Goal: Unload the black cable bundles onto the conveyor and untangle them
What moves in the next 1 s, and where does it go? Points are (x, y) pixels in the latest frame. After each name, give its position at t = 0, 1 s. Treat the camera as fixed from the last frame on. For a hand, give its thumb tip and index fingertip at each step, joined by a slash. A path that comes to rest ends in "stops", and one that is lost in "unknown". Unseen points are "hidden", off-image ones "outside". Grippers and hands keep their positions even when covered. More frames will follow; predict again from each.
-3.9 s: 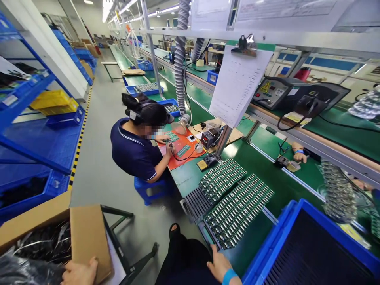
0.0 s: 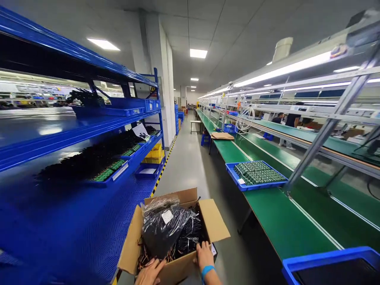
open cardboard box of cables: (173, 237) (189, 177)
green metal-frame cart: (213, 253) (206, 187)
clear plastic bag of black parts: (163, 226) (185, 171)
left hand: (153, 284)/(166, 266) (176, 188)/(181, 184)
right hand: (196, 264)/(195, 248) (196, 186)/(198, 186)

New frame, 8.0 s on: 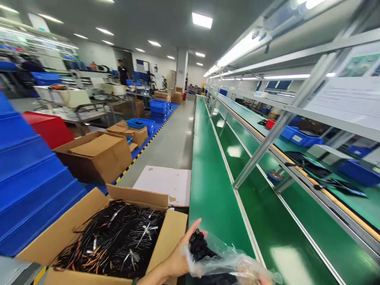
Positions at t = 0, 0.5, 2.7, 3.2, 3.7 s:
clear plastic bag of black parts: (223, 263) outside hidden hidden hidden
tied black cable bundle: (141, 237) (141, 237) (141, 237) (137, 247) (169, 236)
left hand: (202, 280)/(200, 221) outside/(235, 270) outside/(134, 283) outside (143, 268)/(148, 264)

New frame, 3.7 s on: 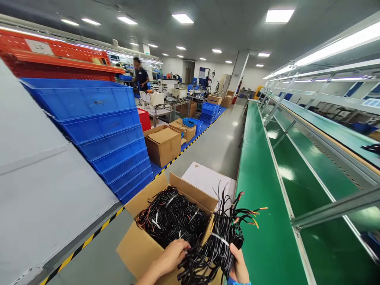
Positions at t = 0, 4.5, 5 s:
tied black cable bundle: (218, 241) (200, 251) (196, 250)
left hand: (189, 254)/(192, 253) (176, 269)/(199, 237) (180, 232)/(188, 228)

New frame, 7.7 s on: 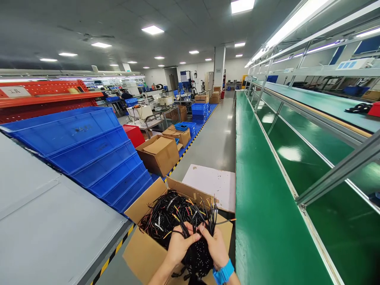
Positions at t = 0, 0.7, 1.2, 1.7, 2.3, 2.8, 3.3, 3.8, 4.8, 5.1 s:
tied black cable bundle: (198, 247) (198, 248) (198, 245) (195, 246) (195, 245) (195, 245) (195, 245) (214, 249) (227, 226) (269, 184)
left hand: (202, 234)/(195, 234) (201, 238)/(194, 236) (199, 229)/(196, 229) (202, 239)/(201, 215) (199, 236)/(201, 224) (202, 236)/(202, 221) (196, 211)/(198, 208) outside/(201, 224) (208, 229)/(203, 204) (177, 221)/(175, 210)
right hand: (201, 224)/(200, 230) (199, 226)/(199, 232) (204, 223)/(201, 230) (190, 229)/(192, 224) (191, 226)/(194, 225) (197, 224)/(197, 227) (191, 233)/(193, 221) (223, 216)/(229, 231) (234, 237)/(231, 223) (266, 183)/(268, 184)

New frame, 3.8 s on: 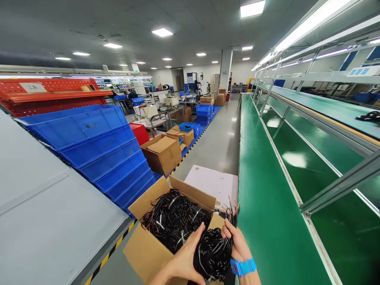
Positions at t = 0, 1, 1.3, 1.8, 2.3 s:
tied black cable bundle: (214, 252) (228, 229) (273, 189) (268, 193) (268, 193)
left hand: outside/(202, 225) (209, 230)/(205, 205) (179, 220)/(177, 209) (175, 254)/(176, 238) (166, 254)/(168, 239)
right hand: (225, 218)/(231, 234) (235, 240)/(233, 226) (269, 188)/(271, 189) (196, 225)/(198, 215) (199, 227)/(198, 206)

